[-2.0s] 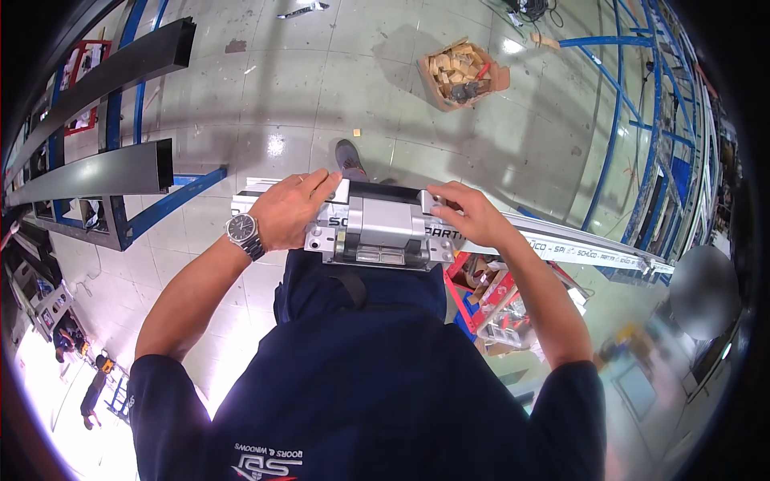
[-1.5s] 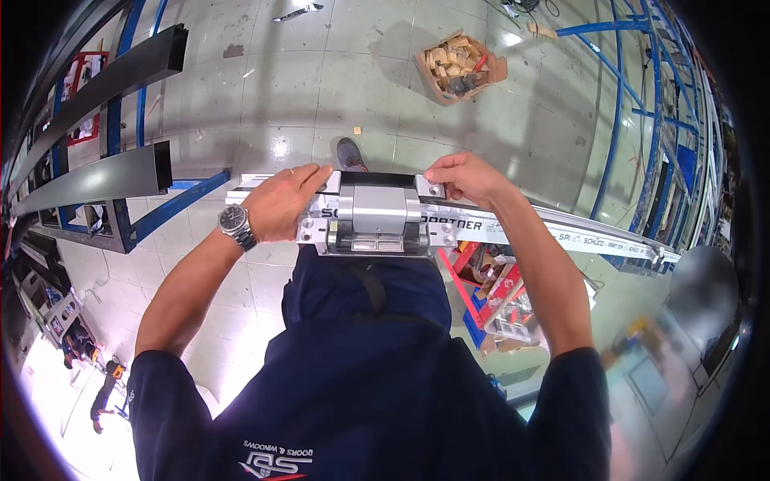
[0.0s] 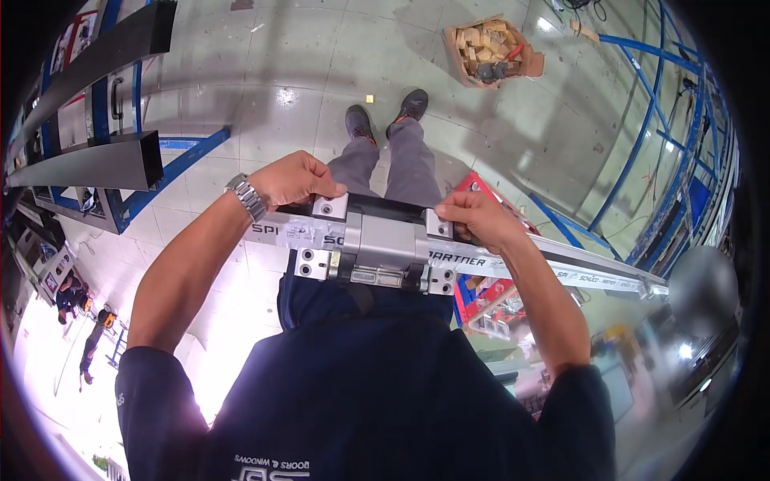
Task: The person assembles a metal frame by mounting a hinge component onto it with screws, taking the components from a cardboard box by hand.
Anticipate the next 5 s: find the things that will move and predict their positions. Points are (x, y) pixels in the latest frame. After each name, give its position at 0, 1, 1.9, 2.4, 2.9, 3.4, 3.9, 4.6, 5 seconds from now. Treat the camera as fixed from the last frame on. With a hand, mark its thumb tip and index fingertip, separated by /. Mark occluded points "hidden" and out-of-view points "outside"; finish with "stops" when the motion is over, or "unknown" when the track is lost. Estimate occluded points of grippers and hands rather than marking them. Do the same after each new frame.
right hand: (437, 211)/(440, 217) (438, 209)/(442, 222) (447, 291)/(440, 266) (447, 276)/(438, 262) (453, 271)/(450, 258) (466, 231)/(457, 208) (442, 208)/(440, 217) (443, 206)/(442, 216) (440, 207)/(436, 215)

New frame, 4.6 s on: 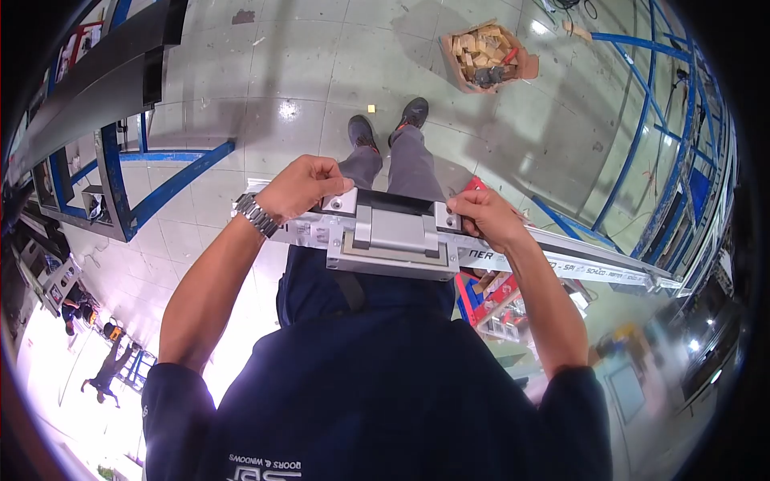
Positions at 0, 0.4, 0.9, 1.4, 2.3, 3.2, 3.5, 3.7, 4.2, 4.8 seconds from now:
silver and black metal hinge: (395, 234) (396, 232) (394, 223) (399, 205) (399, 195) stops
left hand: (354, 182)/(338, 194) (354, 184)/(338, 196) (353, 179)/(338, 188) (347, 171)/(330, 194) (347, 162)/(348, 171) (374, 203)/(378, 171) (377, 197)/(381, 167) (372, 202)/(378, 171) (379, 203)/(373, 168) (376, 206)/(372, 181)
right hand: (449, 203)/(448, 213) (446, 203)/(442, 212) (444, 197)/(441, 206) (451, 192)/(442, 206) (457, 193)/(450, 204) (419, 215)/(432, 193) (419, 209)/(431, 193) (418, 212)/(435, 199) (418, 214)/(435, 196) (421, 208)/(433, 196)

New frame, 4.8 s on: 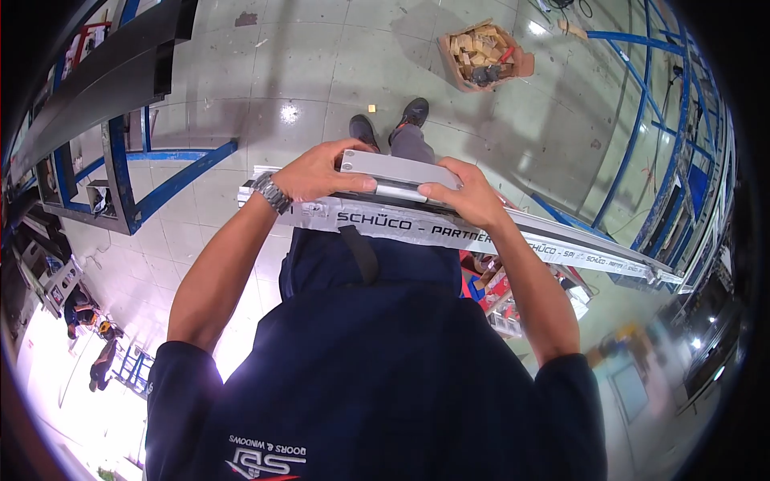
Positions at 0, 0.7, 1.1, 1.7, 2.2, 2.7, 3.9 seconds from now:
silver and black metal hinge: (399, 178) (400, 178) (398, 178) (401, 178) (397, 185) (396, 183) (400, 193)
left hand: (378, 186)/(373, 166) (377, 189)/(374, 172) (375, 189)/(373, 173) (369, 192)/(371, 171) (359, 188)/(371, 169) (350, 190)/(366, 165) (357, 197)/(366, 180)
right hand: (421, 190)/(432, 181) (429, 189)/(430, 171) (426, 186)/(427, 173) (429, 208)/(428, 161) (429, 208)/(421, 181) (432, 202)/(421, 181) (445, 207)/(428, 184)

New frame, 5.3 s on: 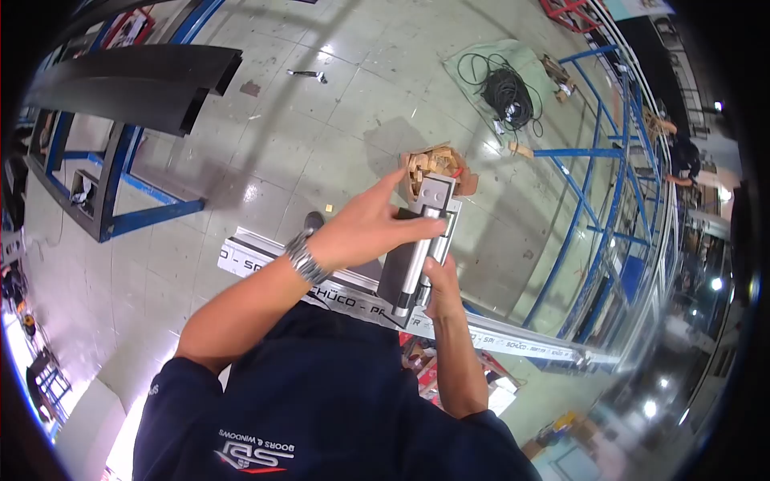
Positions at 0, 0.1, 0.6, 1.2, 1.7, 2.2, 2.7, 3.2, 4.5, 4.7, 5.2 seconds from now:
silver and black metal hinge: (419, 249) (418, 249) (399, 240) (395, 251) (404, 259) (400, 257) (391, 253) (404, 277) (364, 237) (353, 240) (337, 254)
left hand: (435, 231)/(408, 187) (419, 251)/(413, 210) (391, 257)/(383, 214) (392, 282)/(383, 233) (399, 315)/(381, 246) (397, 301)/(375, 232) (382, 281)/(369, 236) (390, 330)/(388, 259) (344, 222)/(337, 233) (333, 230)/(321, 237) (317, 244)/(302, 250)
right hand: (423, 260)/(413, 238) (424, 257)/(408, 238) (402, 241)/(407, 225) (395, 264)/(395, 237) (387, 285)/(391, 247) (389, 278)/(389, 246) (379, 270)/(390, 244) (398, 287)/(392, 252) (361, 236)/(354, 228) (352, 244)/(346, 233) (343, 261)/(344, 245)

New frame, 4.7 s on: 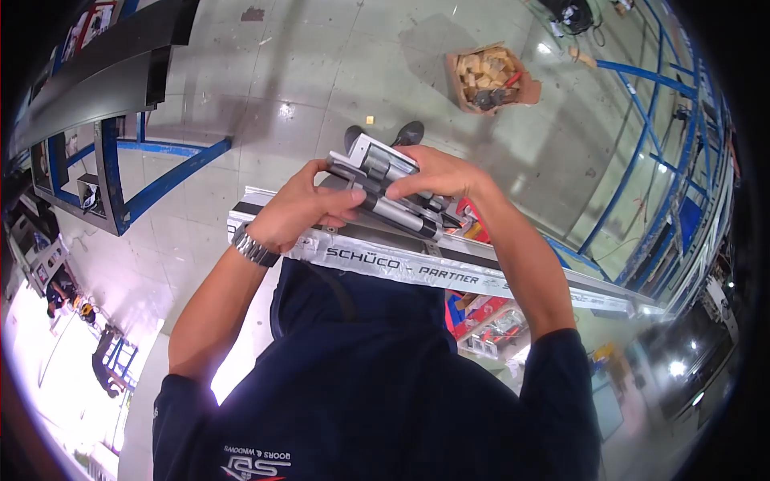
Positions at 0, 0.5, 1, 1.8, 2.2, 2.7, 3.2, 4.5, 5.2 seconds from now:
silver and black metal hinge: (391, 189) (372, 205) (368, 206) (385, 212) (380, 209) (365, 203) (359, 218) (360, 219) (387, 187)
left hand: (358, 186)/(347, 187) (342, 199)/(326, 203) (333, 211)/(323, 200) (339, 218)/(329, 205) (339, 220)/(326, 206) (336, 223)/(327, 199) (326, 236)/(328, 201) (320, 236)/(328, 200) (359, 194)/(355, 169)
right hand: (388, 197)/(382, 174) (379, 217)/(382, 187) (374, 220)/(387, 188) (388, 226)/(401, 198) (400, 219)/(398, 195) (396, 221)/(390, 188) (391, 252)/(387, 201) (387, 243)/(389, 205) (410, 217)/(419, 171)

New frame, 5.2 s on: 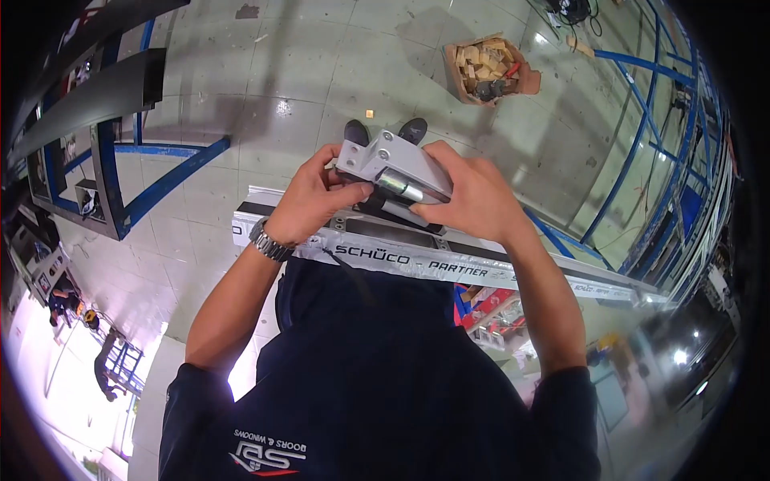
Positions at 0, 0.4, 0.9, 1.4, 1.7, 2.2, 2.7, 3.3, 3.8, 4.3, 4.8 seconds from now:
silver and black metal hinge: (397, 179) (398, 174) (419, 173) (428, 202) (424, 213) (414, 222) (417, 254) (431, 304) (437, 313) (452, 313) (449, 269)
left hand: (369, 186)/(363, 162) (367, 201)/(356, 169) (379, 217)/(372, 184) (365, 204)/(355, 173) (360, 214)/(357, 188) (351, 270)/(347, 206) (347, 295)/(349, 237) (382, 297)/(365, 239) (394, 274)/(388, 238) (437, 247)/(440, 230) (415, 202)/(405, 187)
right hand: (422, 209)/(429, 162) (426, 206)/(440, 155) (434, 193)/(456, 146) (437, 216)/(447, 172) (435, 227)/(440, 188) (430, 238)/(440, 177) (432, 283)/(440, 207) (442, 343)/(451, 278) (439, 343)/(442, 276) (466, 320)/(446, 260) (462, 267)/(437, 221)

